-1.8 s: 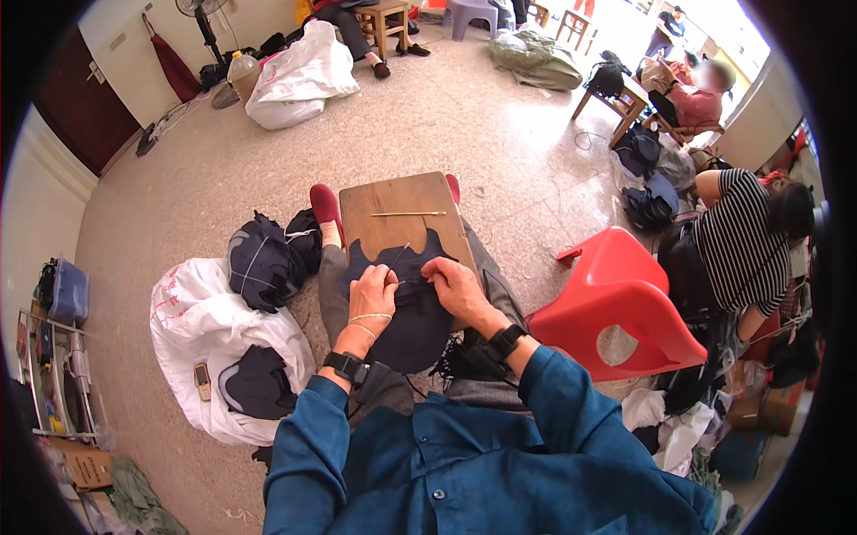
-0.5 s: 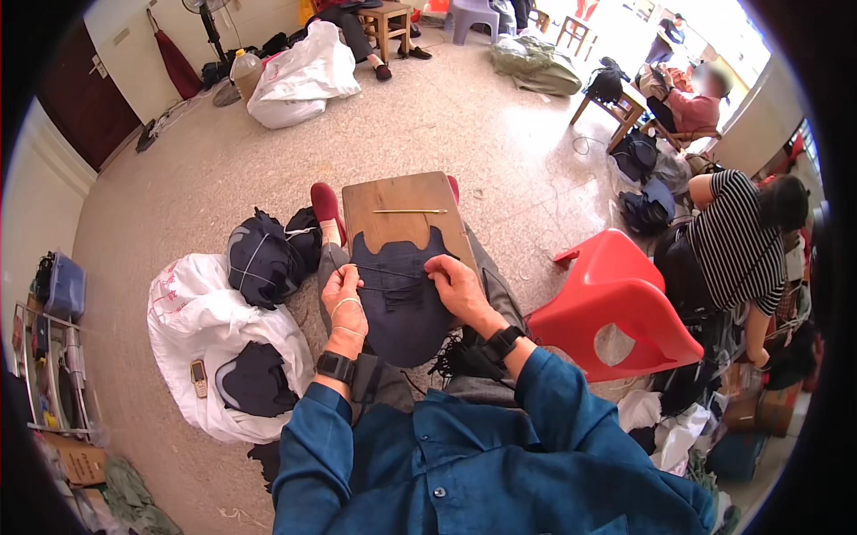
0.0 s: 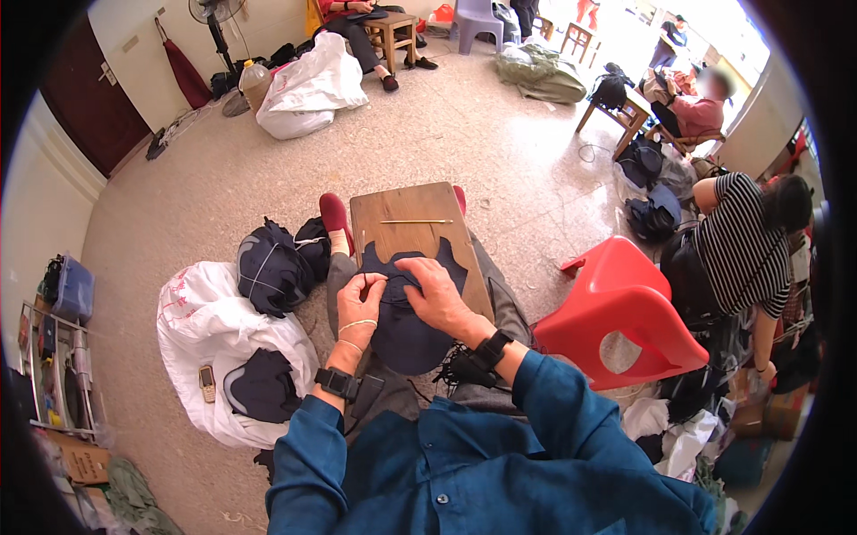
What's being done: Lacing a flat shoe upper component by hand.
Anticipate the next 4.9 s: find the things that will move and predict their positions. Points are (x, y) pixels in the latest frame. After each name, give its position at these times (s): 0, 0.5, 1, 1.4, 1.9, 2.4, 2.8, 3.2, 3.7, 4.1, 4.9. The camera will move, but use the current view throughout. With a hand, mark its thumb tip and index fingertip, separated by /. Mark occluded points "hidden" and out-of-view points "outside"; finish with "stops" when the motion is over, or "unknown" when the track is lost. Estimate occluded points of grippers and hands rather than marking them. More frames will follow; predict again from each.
left hand: (382, 280)/(383, 280) (357, 262)/(366, 262) (372, 284)/(371, 277) (377, 293)/(379, 291) (380, 289)/(380, 289) (371, 294)/(371, 293) (371, 292)/(371, 292) (372, 290)/(374, 288) (377, 289)/(374, 288) (376, 290)/(375, 288) (382, 296)/(377, 294)
right hand: (410, 280)/(404, 268) (427, 298)/(425, 296) (431, 298)/(427, 297) (431, 300)/(427, 299) (429, 293)/(426, 293) (405, 294)/(401, 291) (405, 294)/(402, 293) (406, 295)/(403, 293) (411, 292)/(409, 291) (416, 289)/(410, 284) (419, 284)/(415, 280)

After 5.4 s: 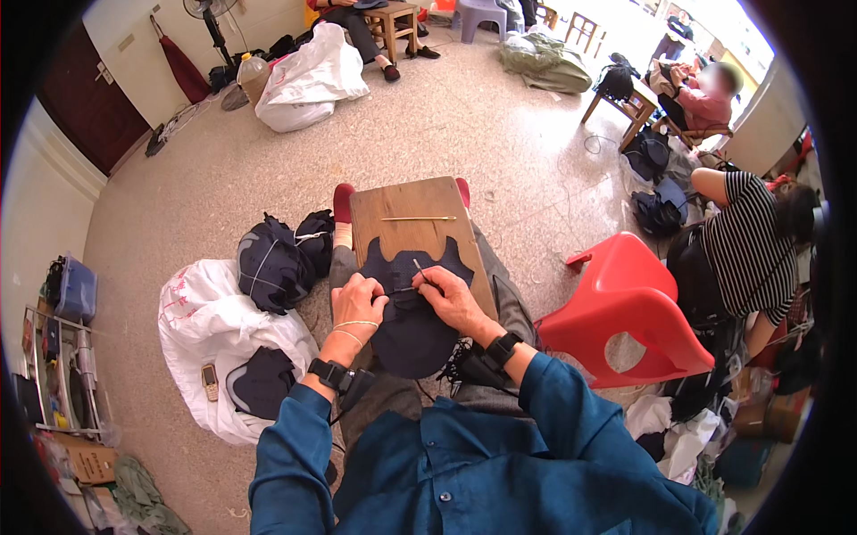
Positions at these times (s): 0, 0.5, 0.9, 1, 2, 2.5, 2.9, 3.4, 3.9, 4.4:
dark navy flat shoe upper: (411, 309) (411, 308) (411, 307) (412, 308) (419, 316) (417, 318) (419, 317) (418, 314) (431, 315) (440, 319)
dark shoelace with clear tips: (404, 294) (404, 293) (405, 293) (407, 294) (415, 305) (411, 304) (412, 303) (418, 301) (435, 305) (443, 309)
left hand: (383, 298)/(381, 295) (390, 291)/(387, 289) (388, 289)/(389, 288) (387, 293)/(388, 290) (398, 297)/(392, 297) (400, 303)/(394, 302) (401, 305)/(394, 305) (401, 299)/(394, 300) (406, 296)/(400, 298) (422, 297)/(421, 284)
right hand: (420, 286)/(416, 283) (418, 288)/(417, 283) (421, 284)/(414, 281) (420, 287)/(413, 281) (432, 297)/(426, 293) (416, 295)/(418, 288) (417, 292)/(419, 291) (448, 293)/(451, 288) (477, 308)/(479, 309) (466, 292)/(468, 293)

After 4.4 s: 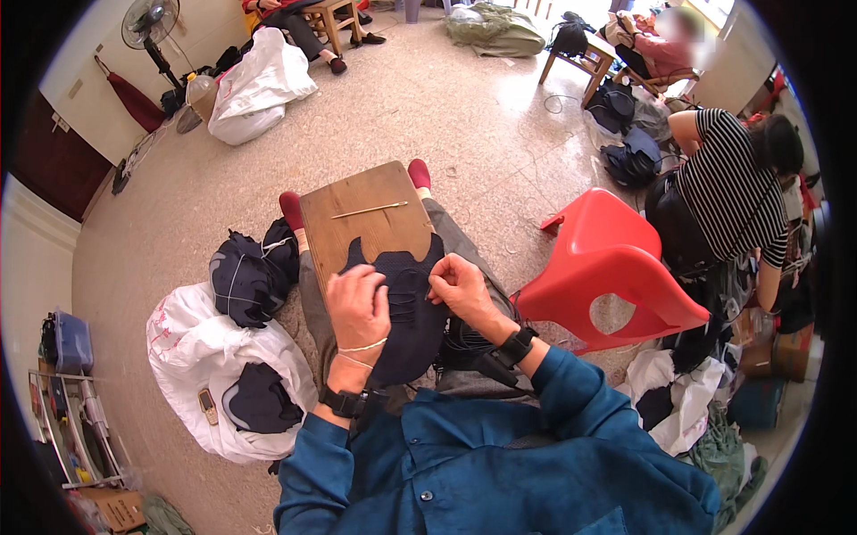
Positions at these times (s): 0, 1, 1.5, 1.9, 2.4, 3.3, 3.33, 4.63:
left hand: (383, 291)/(378, 279) (395, 284)/(392, 276) (395, 283)/(395, 280) (401, 291)/(397, 281) (402, 290)/(397, 278) (402, 293)/(399, 278) (402, 294)/(398, 278) (397, 284)/(398, 283)
right hand: (430, 277)/(432, 278) (430, 279)/(429, 272) (427, 279)/(422, 274) (426, 278)/(423, 276) (424, 279)/(421, 277) (418, 280)/(415, 273) stops

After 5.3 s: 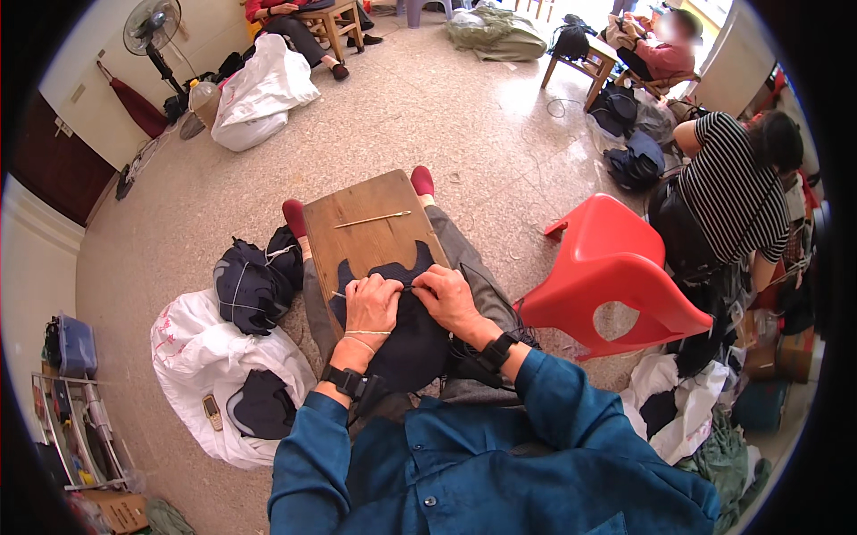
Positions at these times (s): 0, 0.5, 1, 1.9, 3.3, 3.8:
left hand: (395, 293)/(400, 288) (400, 291)/(399, 288) (390, 291)/(388, 286) (374, 301)/(373, 297) (376, 299)/(377, 292) (378, 321)/(372, 316)
right hand: (417, 290)/(417, 285) (420, 291)/(415, 285) (421, 290)/(416, 282) (423, 298)/(417, 287) (431, 301)/(424, 295) (423, 307)/(424, 301)

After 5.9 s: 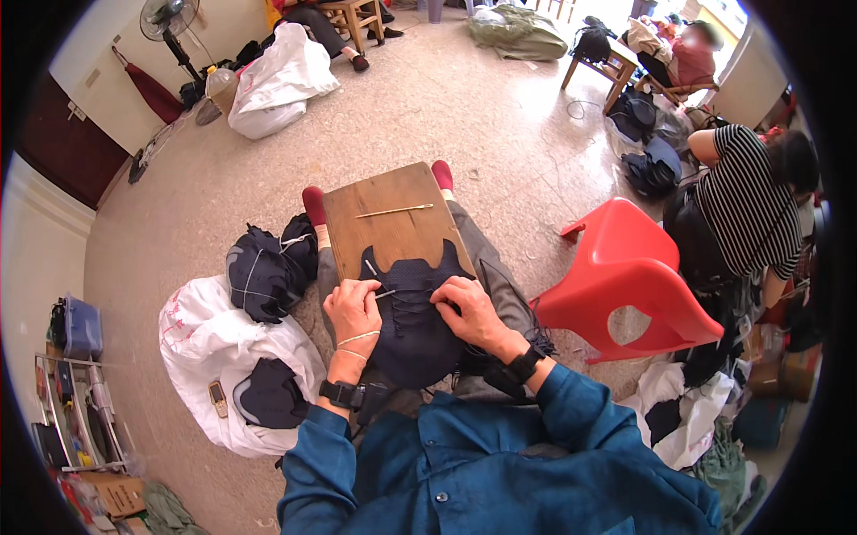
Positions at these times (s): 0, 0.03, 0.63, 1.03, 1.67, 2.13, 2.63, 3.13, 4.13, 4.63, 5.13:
left hand: (372, 292)/(379, 289) (372, 293)/(379, 289) (379, 308)/(379, 302) (391, 315)/(386, 306) (404, 319)/(394, 313) (412, 322)/(405, 320) (427, 355)/(424, 344) (433, 366)/(436, 349) (418, 354)/(418, 343) (408, 321)/(402, 319) (399, 318)/(391, 319)

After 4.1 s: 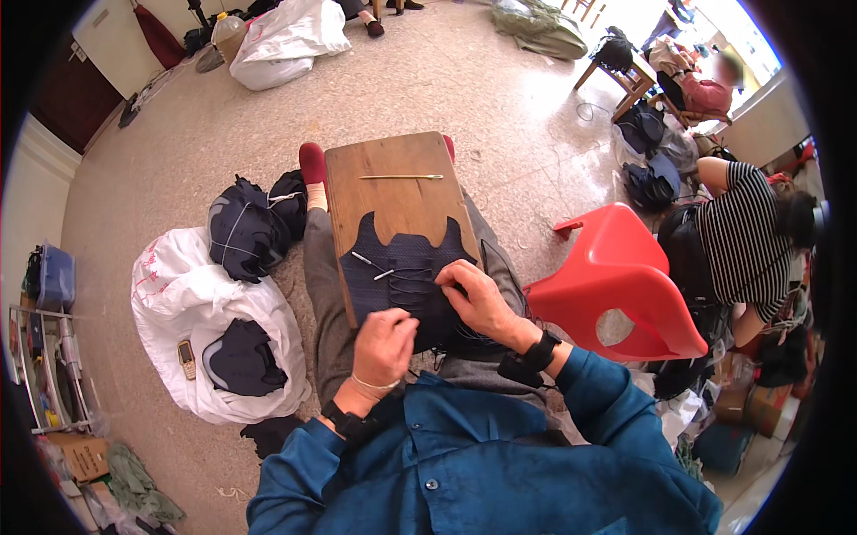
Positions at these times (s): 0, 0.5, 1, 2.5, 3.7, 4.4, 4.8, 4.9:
left hand: (409, 331)/(412, 320) (402, 295)/(396, 292) (393, 291)/(385, 290) (394, 303)/(396, 298) (392, 301)/(389, 300) (425, 314)/(422, 306) (424, 307)/(423, 303) (422, 307)/(420, 306)
right hand: (446, 286)/(442, 280) (445, 285)/(441, 278) (443, 284)/(440, 279) (394, 254)/(392, 211) (406, 250)/(410, 229) (444, 292)/(430, 285) (444, 295)/(427, 286) (441, 300)/(424, 290)

